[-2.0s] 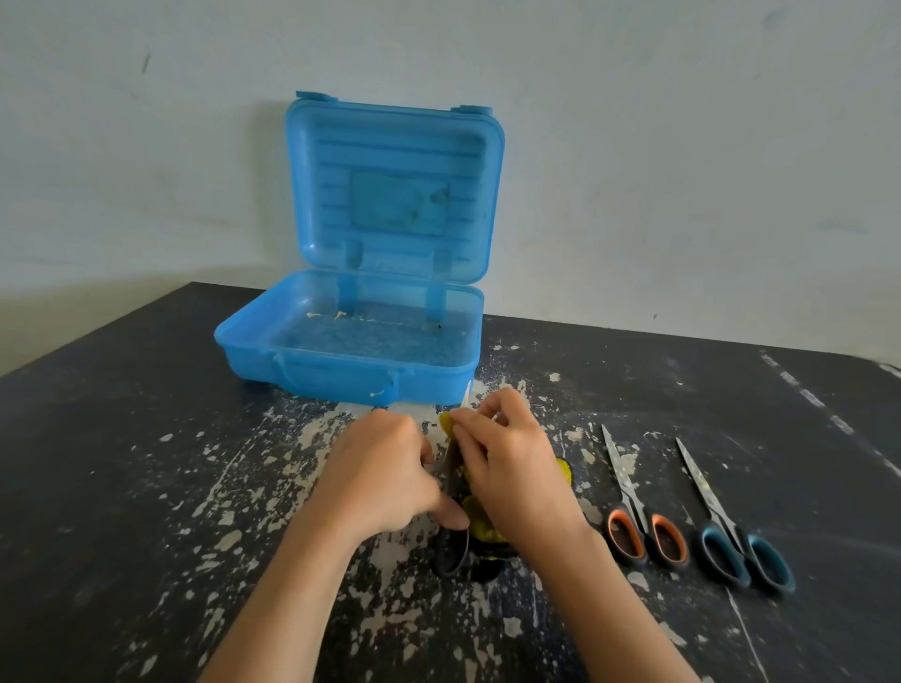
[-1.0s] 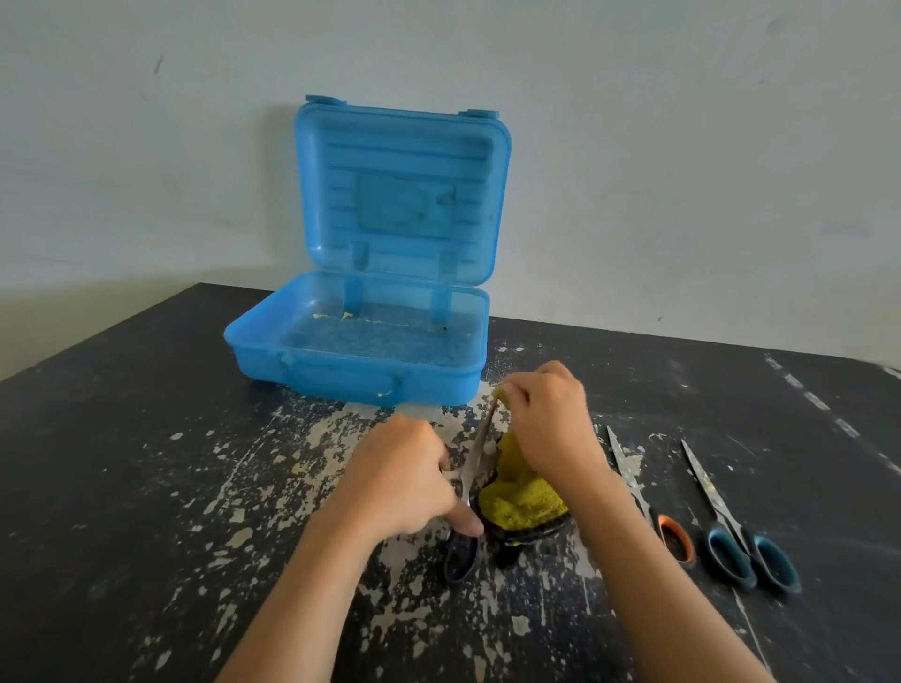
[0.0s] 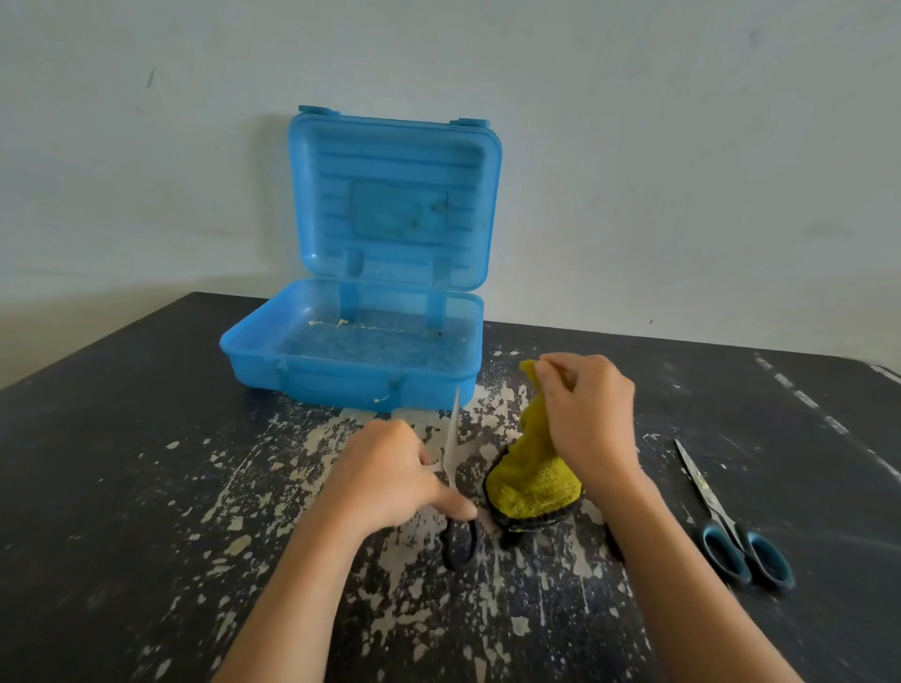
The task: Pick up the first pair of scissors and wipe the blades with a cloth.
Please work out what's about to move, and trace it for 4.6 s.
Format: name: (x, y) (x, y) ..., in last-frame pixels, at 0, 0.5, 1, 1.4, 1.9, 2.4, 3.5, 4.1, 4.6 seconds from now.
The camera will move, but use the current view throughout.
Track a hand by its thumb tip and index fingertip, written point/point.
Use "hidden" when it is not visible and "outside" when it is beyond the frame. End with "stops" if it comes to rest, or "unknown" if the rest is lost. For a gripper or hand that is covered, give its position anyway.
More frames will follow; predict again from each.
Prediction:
black-handled scissors: (449, 469) (441, 481) (437, 481) (444, 467) (442, 447) (466, 472) (452, 448) (465, 472) (467, 465)
yellow cloth with black trim: (532, 469) (486, 500) (483, 488) (492, 508) (488, 512) (504, 497) (511, 504) (509, 511) (523, 493)
left hand: (489, 509)/(425, 469) (460, 396)/(444, 465) (438, 367)/(419, 470) (439, 370)/(421, 467) (448, 375)/(401, 467) (488, 408)/(431, 494) (522, 467)/(435, 471) (504, 485)/(476, 491) (499, 495)/(468, 480)
right hand: (547, 356)/(533, 378) (444, 440)/(432, 429) (438, 448)/(424, 428) (461, 444)/(443, 430) (452, 477)/(436, 464) (499, 418)/(491, 406) (493, 433)/(473, 431) (478, 449)/(461, 431) (497, 425)/(486, 407)

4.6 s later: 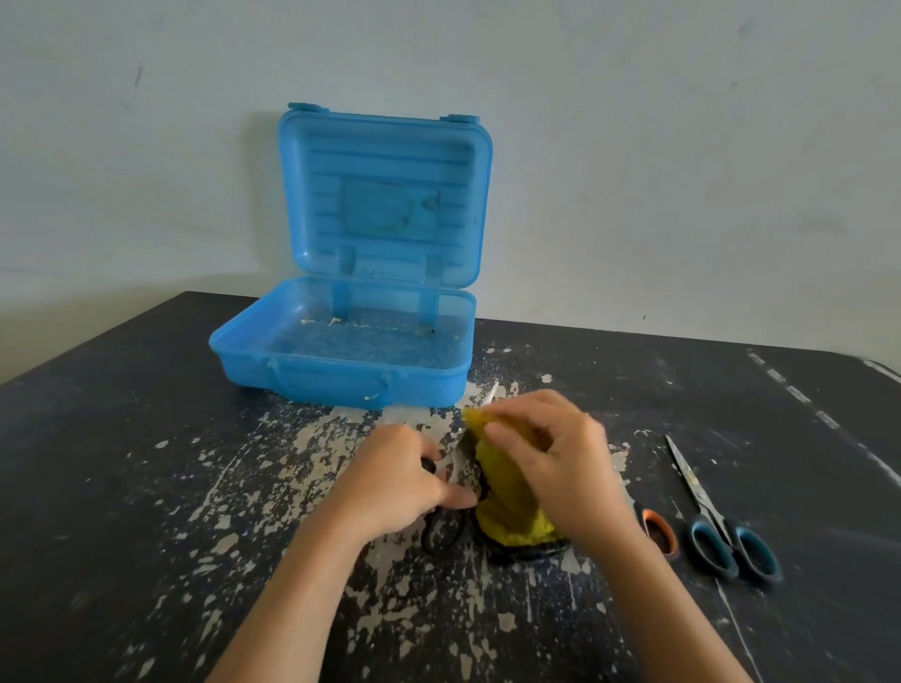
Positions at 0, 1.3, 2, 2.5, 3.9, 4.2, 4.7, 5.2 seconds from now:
black-handled scissors: (455, 462) (455, 458) (447, 438) (449, 447) (449, 432) (448, 440) (455, 455) (460, 463)
yellow cloth with black trim: (510, 490) (494, 496) (512, 501) (496, 508) (526, 515) (512, 489) (510, 493) (515, 496)
left hand: (487, 492)/(457, 477) (483, 477)/(469, 473) (491, 444)/(436, 456) (452, 388)/(435, 477) (458, 440)/(455, 460) (456, 446)/(439, 479) (468, 450)/(442, 490) (473, 457)/(447, 493)
right hand: (484, 422)/(473, 404) (458, 449)/(444, 440) (489, 438)/(473, 436) (470, 433)/(458, 424) (479, 465)/(481, 470) (477, 430)/(472, 403) (524, 414)/(512, 401) (534, 429)/(507, 421)

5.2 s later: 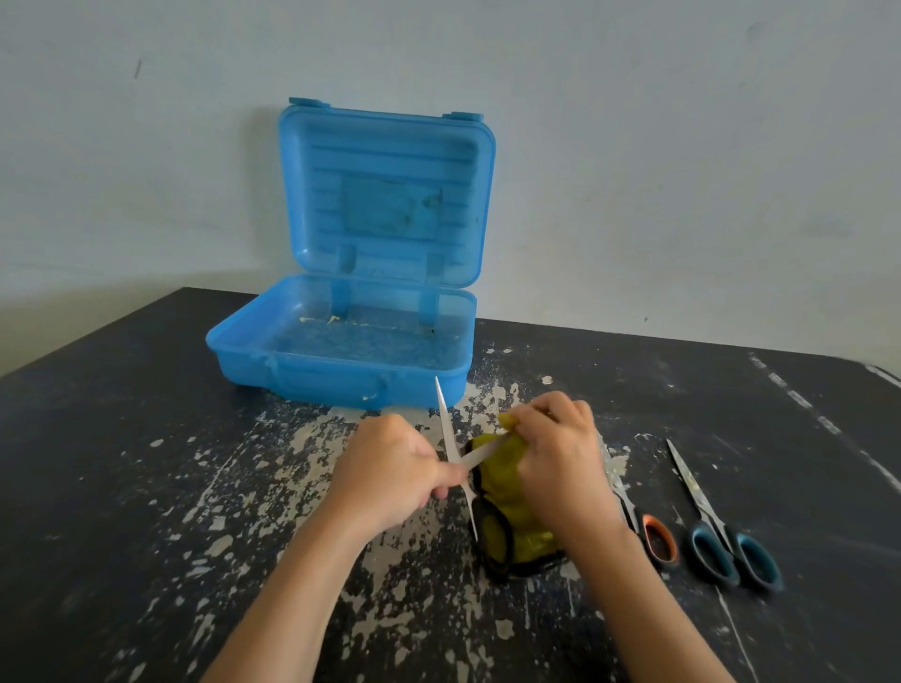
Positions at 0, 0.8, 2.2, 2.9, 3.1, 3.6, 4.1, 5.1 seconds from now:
black-handled scissors: (459, 466) (449, 479) (446, 421) (448, 425) (441, 428) (446, 456) (439, 463) (460, 463)
yellow cloth with black trim: (514, 500) (533, 486) (518, 525) (524, 512) (535, 493) (484, 504) (513, 490) (506, 484)
left hand: (472, 460)/(445, 496) (470, 475)/(434, 504) (389, 358)/(445, 428) (475, 430)/(481, 459) (467, 443)/(467, 463) (468, 484)/(466, 482) (467, 487)/(448, 484) (488, 486)/(469, 446)
right hand: (534, 432)/(507, 424) (530, 394)/(527, 364) (447, 450)/(456, 466) (475, 437)/(474, 448) (543, 383)/(539, 392) (454, 439)/(434, 421) (513, 400)/(496, 380) (517, 401)/(503, 382)

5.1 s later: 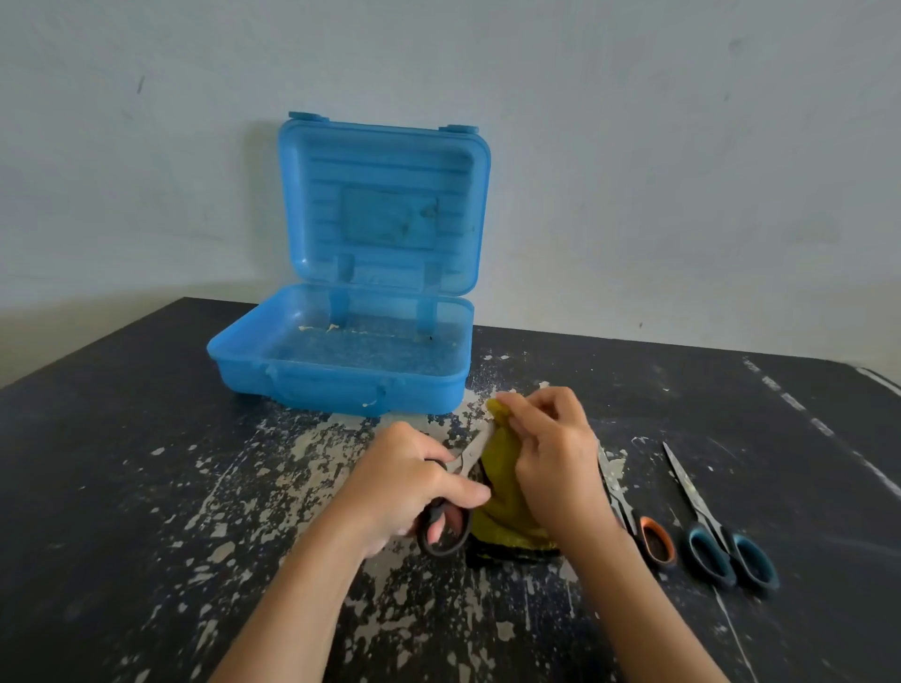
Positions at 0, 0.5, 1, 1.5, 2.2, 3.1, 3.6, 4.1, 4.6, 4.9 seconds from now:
black-handled scissors: (459, 468) (451, 459) (469, 441) (482, 457) (440, 437) (463, 463) (477, 469) (483, 475) (460, 465) (476, 472)
yellow cloth with black trim: (505, 487) (482, 504) (522, 485) (503, 505) (535, 473) (495, 478) (500, 468) (518, 458) (484, 476) (498, 474)
left hand: (487, 489)/(468, 450) (476, 457)/(452, 467) (501, 474)/(470, 485) (509, 481)/(491, 493) (464, 451)/(444, 455) (514, 473)/(475, 474) (530, 516)/(498, 490) (528, 537)/(504, 470) (501, 511)/(464, 413) (518, 532)/(480, 407)
right hand: (515, 405)/(501, 387) (467, 438)/(448, 410) (541, 406)/(523, 402) (496, 446)/(464, 438) (572, 400)/(552, 396) (480, 429)/(460, 442) (492, 422)/(479, 446) (529, 401)/(514, 409) (475, 422)/(452, 455) (492, 426)/(476, 443)

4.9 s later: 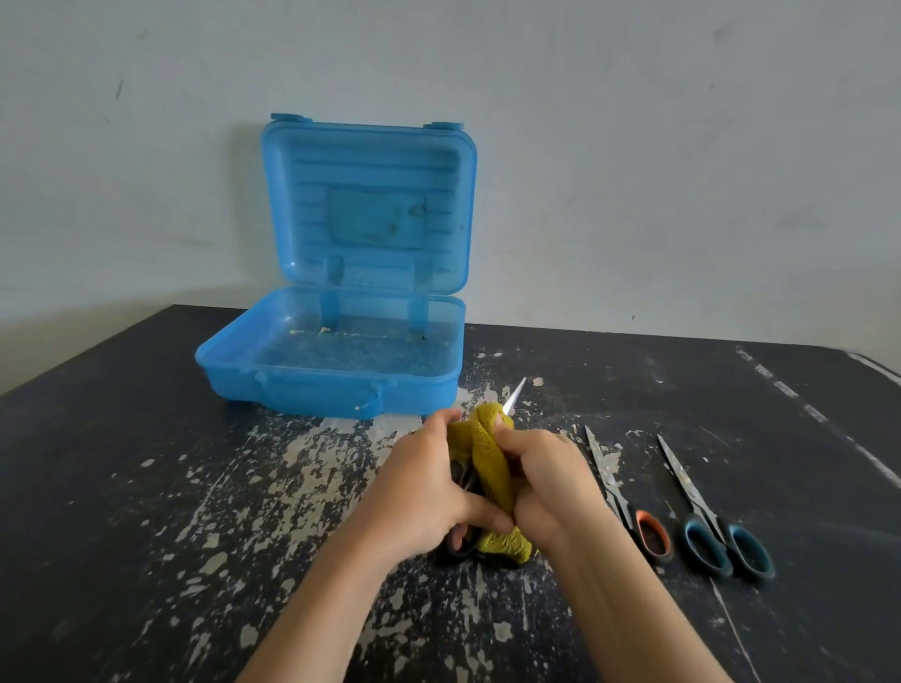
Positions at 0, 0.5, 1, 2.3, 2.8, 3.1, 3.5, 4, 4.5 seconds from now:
black-handled scissors: (469, 472) (468, 444) (487, 479) (450, 498) (442, 468) (462, 475) (443, 465) (468, 480) (408, 424)
yellow cloth with black trim: (491, 473) (532, 449) (518, 449) (471, 464) (476, 435) (518, 455) (469, 435) (534, 453) (552, 469)
left hand: (512, 531)/(472, 406) (508, 508)/(451, 388) (530, 539)/(495, 417) (483, 542)/(456, 389) (475, 516)/(432, 393) (495, 541)/(472, 406) (484, 516)/(453, 404) (496, 546)/(471, 412) (446, 474)/(390, 362)
right hand: (484, 425)/(469, 442) (551, 393)/(520, 399) (520, 403)/(503, 417) (466, 458)/(466, 481) (473, 432)/(455, 434) (529, 411)/(508, 405) (468, 430)/(446, 426) (553, 396)/(556, 435) (546, 456)/(559, 363)

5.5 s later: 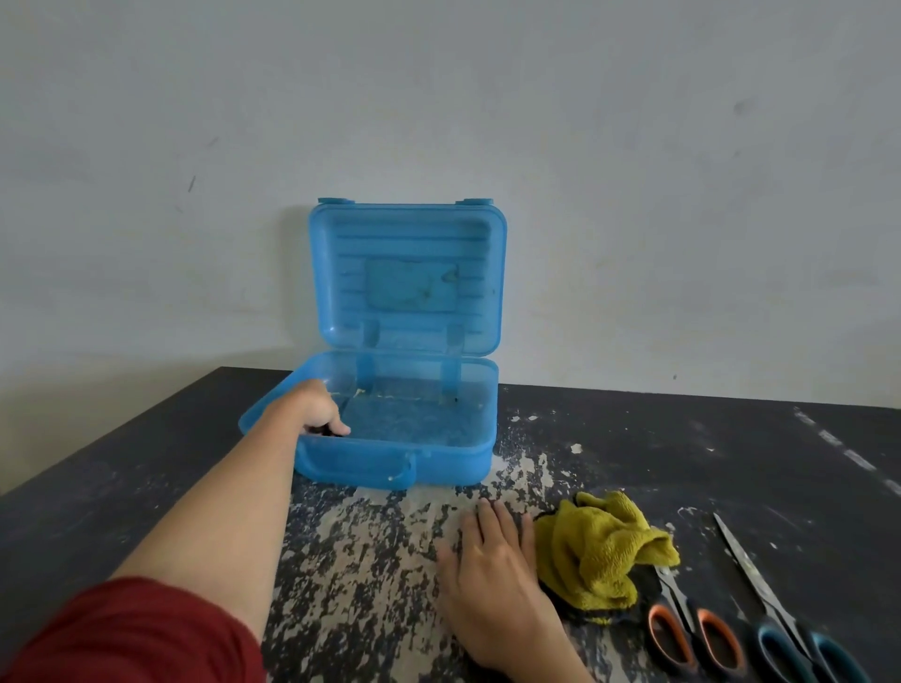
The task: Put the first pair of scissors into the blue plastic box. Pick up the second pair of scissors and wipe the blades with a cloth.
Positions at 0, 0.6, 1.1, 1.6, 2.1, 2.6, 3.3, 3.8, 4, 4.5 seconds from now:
black-handled scissors: (321, 425) (335, 427) (348, 428) stops
orange-and-black-handled scissors: (673, 594) (673, 594) (673, 594) (680, 623) (731, 529) (513, 499) (501, 517) (495, 520) (504, 524) (500, 529)
left hand: (346, 438)/(327, 426) (392, 397)/(351, 405) (514, 542)/(472, 478) (534, 616)/(485, 507) (556, 553)/(526, 486) (517, 537)/(534, 552) (494, 547)/(505, 571) (478, 556)/(490, 556) (481, 561)/(487, 554) (508, 515)/(490, 565)
right hand: (448, 530)/(467, 487) (450, 530)/(464, 497) (664, 535)/(660, 501) (645, 631)/(687, 592) (665, 554)/(732, 527) (494, 558)/(522, 515) (542, 565)/(552, 586) (544, 561)/(539, 577) (570, 567)/(570, 585) (601, 477)/(598, 468)

